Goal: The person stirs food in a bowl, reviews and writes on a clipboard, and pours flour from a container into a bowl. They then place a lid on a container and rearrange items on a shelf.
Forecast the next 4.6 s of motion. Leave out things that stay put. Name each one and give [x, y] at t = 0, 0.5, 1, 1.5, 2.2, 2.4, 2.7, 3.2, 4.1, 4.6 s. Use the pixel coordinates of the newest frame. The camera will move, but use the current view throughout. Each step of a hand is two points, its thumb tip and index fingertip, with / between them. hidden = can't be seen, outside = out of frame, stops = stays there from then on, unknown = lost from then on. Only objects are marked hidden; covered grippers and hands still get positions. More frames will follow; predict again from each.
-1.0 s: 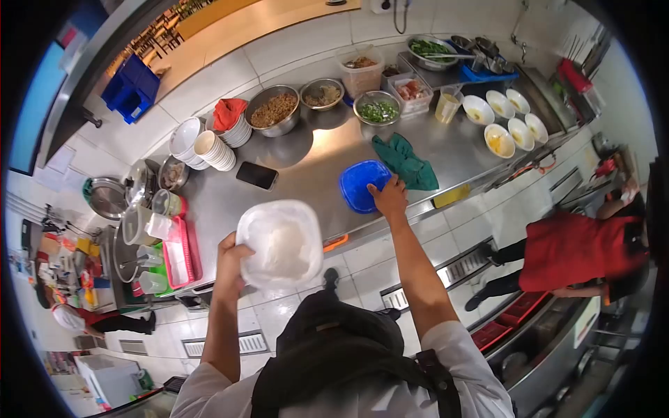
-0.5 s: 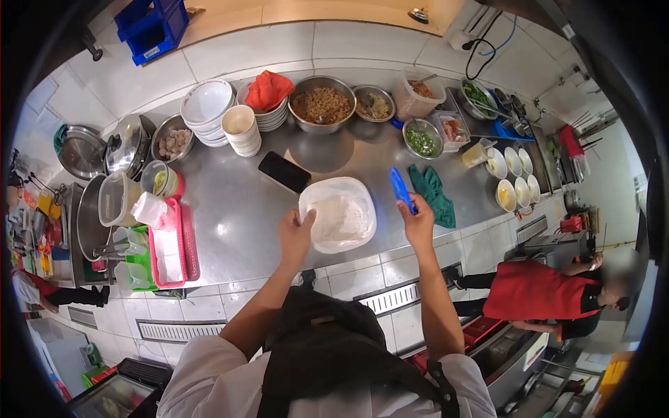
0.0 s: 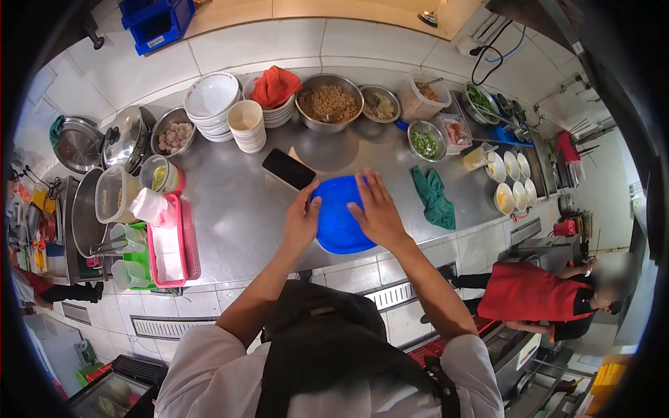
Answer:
white plastic flour container: [341, 217] [338, 220] [323, 214] [392, 217] [406, 211] [410, 210] [415, 208] stops
blue plastic lid: [343, 214] [342, 215] [334, 219] [398, 212] [437, 199] stops
clear powder jar with white lid: hidden hidden hidden hidden hidden hidden hidden [252, 173] [251, 222] [251, 222]
second clear jar with white lid: hidden hidden hidden hidden hidden hidden hidden hidden [392, 145] [336, 208]
left hand: [318, 197]/[318, 184] [317, 196]/[319, 184] [320, 185]/[316, 182] [381, 226]/[362, 219] unknown
right hand: [349, 212]/[354, 184] [339, 201]/[347, 177] [366, 194]/[372, 193] [419, 215]/[426, 214] unknown

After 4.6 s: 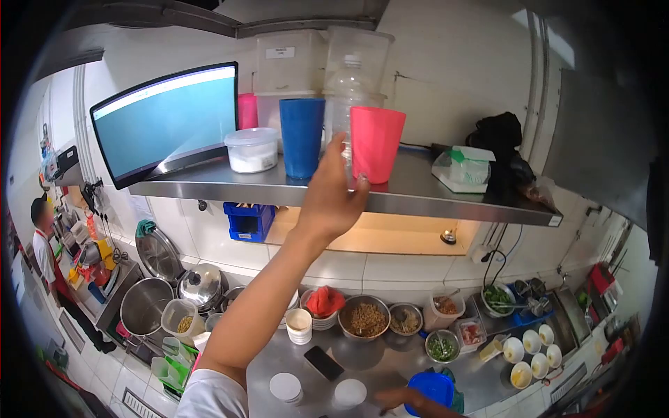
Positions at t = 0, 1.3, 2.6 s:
pink plastic cup: [376, 143] [411, 143] [411, 143]
blue plastic cup: [302, 138] [301, 136] [432, 142]
clear plastic bottle: [345, 104] [291, 226] [251, 358]
left hand: [361, 178]/[344, 139] [329, 284]/[292, 226] [267, 354]/[249, 341]
right hand: [371, 407]/[366, 393] [288, 133]/[343, 94] [360, 93]/[357, 91]

